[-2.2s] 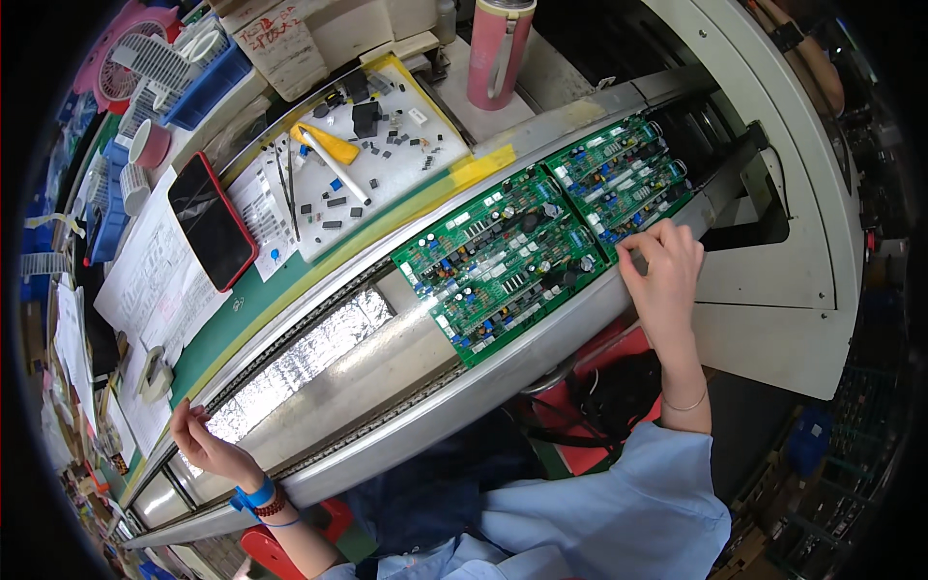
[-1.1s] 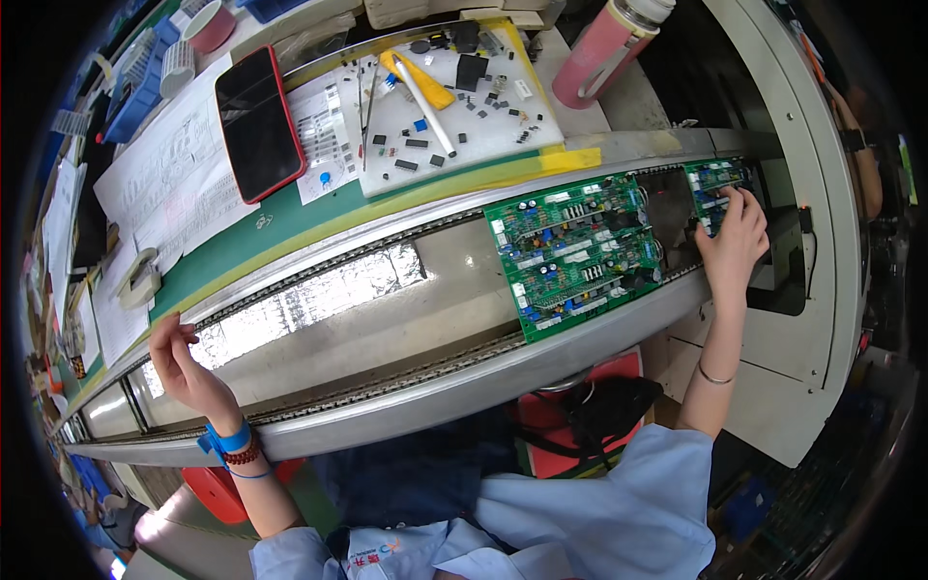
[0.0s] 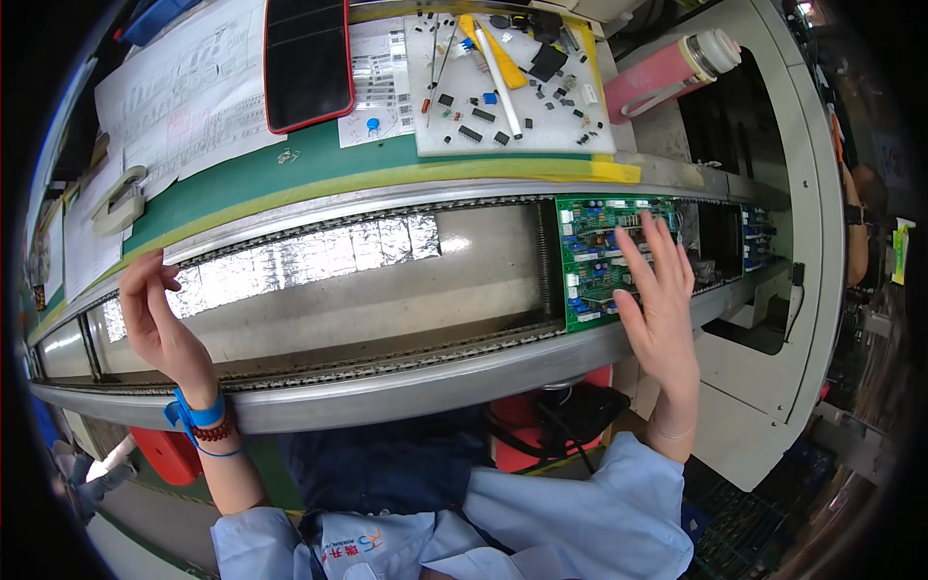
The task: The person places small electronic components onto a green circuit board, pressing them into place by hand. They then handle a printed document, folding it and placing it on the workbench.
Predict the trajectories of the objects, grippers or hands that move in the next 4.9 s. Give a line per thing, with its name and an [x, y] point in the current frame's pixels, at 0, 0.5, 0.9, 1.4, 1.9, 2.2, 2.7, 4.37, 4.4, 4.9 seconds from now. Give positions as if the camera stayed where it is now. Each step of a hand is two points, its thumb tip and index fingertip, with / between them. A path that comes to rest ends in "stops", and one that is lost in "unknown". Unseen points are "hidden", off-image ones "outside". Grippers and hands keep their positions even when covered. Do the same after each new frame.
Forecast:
beige stapler: [119, 200] [119, 200] [119, 200] [119, 200] [119, 200] [119, 200] [119, 200] [119, 200] [119, 200] [147, 186]
diagram sheet with red stamp: hidden hidden hidden hidden hidden hidden [64, 407] [226, 323] stops
left hand: [149, 278]/[159, 257] [148, 281]/[158, 262] [167, 279]/[166, 266] [205, 250]/[206, 238] [205, 237]/[204, 224] [82, 282]/[55, 291] [74, 407]/[60, 409] [72, 268]/[68, 266] [73, 266]/[69, 264] [92, 259]/[89, 259]
right hand: [614, 293]/[620, 234] [604, 342]/[618, 278] [590, 320]/[595, 248] [360, 350]/[309, 325] [320, 469]/[292, 475] [323, 461]/[300, 468] [323, 464]/[300, 469] [172, 194]/[146, 144] [169, 197]/[142, 145] [172, 200]/[164, 147]

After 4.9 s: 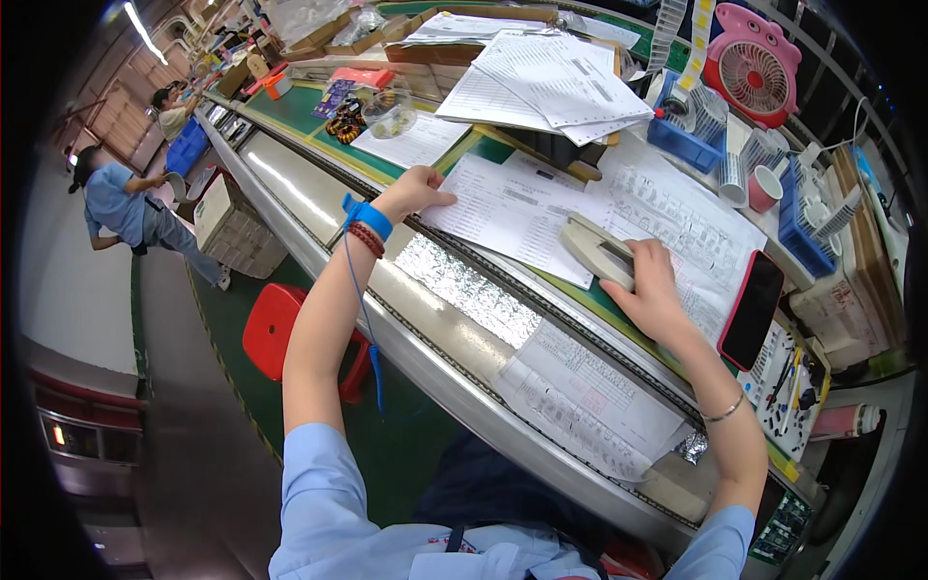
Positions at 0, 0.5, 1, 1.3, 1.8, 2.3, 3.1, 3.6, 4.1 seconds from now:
beige stapler: [599, 251] [649, 262] [657, 261] [748, 277] hidden hidden [793, 375] stops
stack of printed forms: [508, 215] [571, 242] [507, 213] [362, 185] [376, 534] [572, 460] [490, 455] [591, 428] [675, 244]
left hand: [458, 199]/[443, 190] [504, 226]/[487, 199] [431, 213]/[413, 172] [258, 241]/[222, 219] [298, 416]/[225, 352] [429, 409]/[429, 364] [436, 409]/[433, 393] [505, 381]/[501, 365] [601, 211]/[594, 207]
right hand: [607, 285]/[629, 244] [650, 292]/[671, 269] [655, 291]/[677, 265] [739, 314]/[770, 288] [766, 386]/[800, 340] [781, 359]/[772, 329] [556, 434]/[563, 410] [644, 409]/[659, 386] [690, 212]/[691, 204]

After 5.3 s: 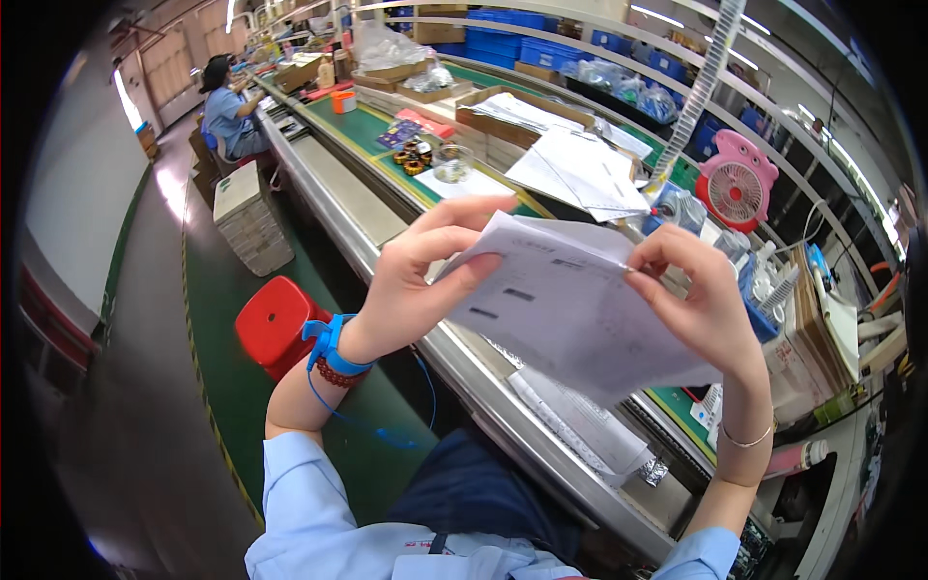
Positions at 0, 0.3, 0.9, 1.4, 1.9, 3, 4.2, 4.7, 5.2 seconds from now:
stack of printed forms: [573, 307] [489, 321] [465, 354] [472, 361] [474, 361] [500, 409] [607, 509] [623, 502] [621, 516]
clear round plastic container: [452, 162] [452, 162] [452, 162] [459, 161] [522, 230] stops
small yellow binder clip: hidden hidden hidden hidden hidden [719, 494] [742, 554] [717, 521] [652, 440]
left hand: [491, 265]/[504, 248] [431, 274]/[447, 261] [428, 280]/[427, 257] [436, 299]/[439, 282] [436, 291]/[440, 273] [451, 315]/[460, 282] [601, 444]/[601, 435] [625, 443]/[627, 433] [629, 469]/[642, 466]
right hand: [639, 280]/[643, 272] [554, 305]/[547, 279] [489, 237]/[490, 226] [461, 188]/[463, 175] [527, 233]/[524, 228] [713, 498]/[717, 497] [739, 558]/[743, 558] [761, 489]/[754, 484] [655, 454]/[670, 430]

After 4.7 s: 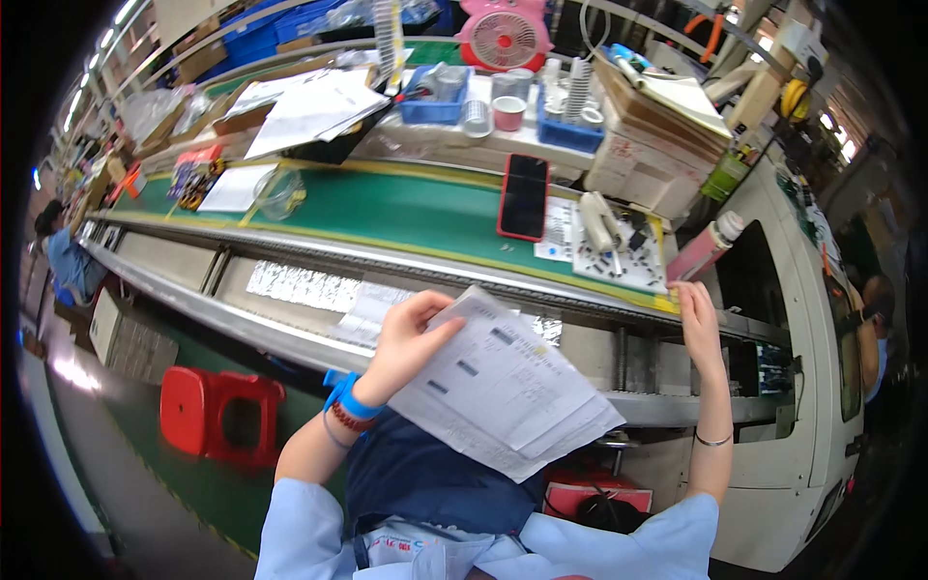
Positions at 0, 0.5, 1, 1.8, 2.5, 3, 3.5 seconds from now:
stack of printed forms: [505, 384] [496, 403] [461, 388] [446, 367] [452, 379] [451, 385] [452, 399]
small yellow binder clip: [656, 346] [478, 306] [492, 289] [496, 307] [469, 358] [477, 346] [489, 347]
left hand: [461, 325]/[460, 313] [479, 349]/[487, 338] [446, 325]/[448, 310] [427, 324]/[415, 291] [425, 346]/[423, 313] [424, 348]/[427, 336] [424, 364]/[428, 349]
right hand: [682, 292]/[672, 290] [490, 319]/[494, 285] [501, 309]/[508, 286] [508, 328]/[510, 307] [485, 375]/[489, 343] [490, 370]/[498, 334] [502, 366]/[517, 340]

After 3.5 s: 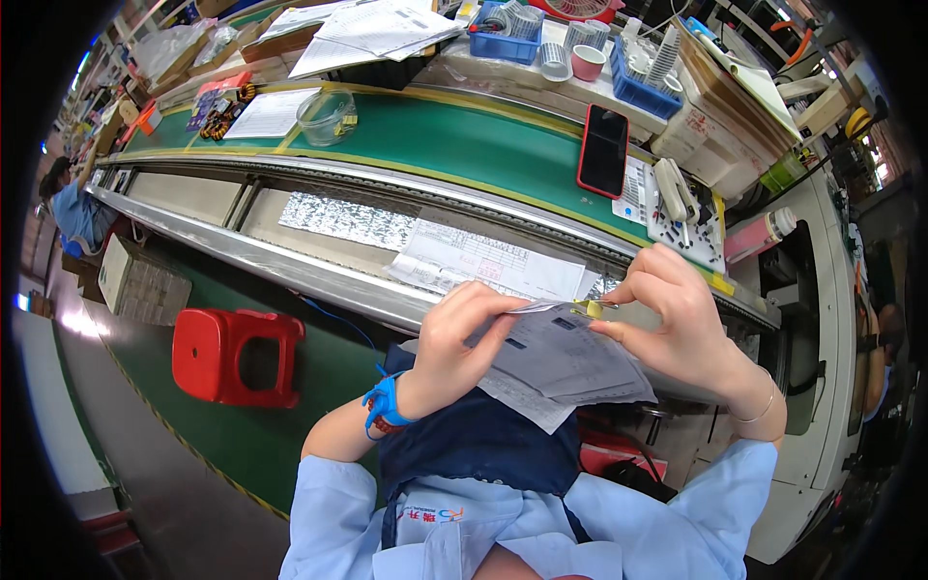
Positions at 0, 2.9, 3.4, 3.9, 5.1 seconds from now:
stack of printed forms: [551, 362] [765, 135] [768, 119] [773, 106] [773, 106]
right hand: [602, 330]/[625, 305] [807, 152]/[805, 151] [804, 121]/[813, 121] [462, 99]/[458, 92] [469, 58]/[462, 55]

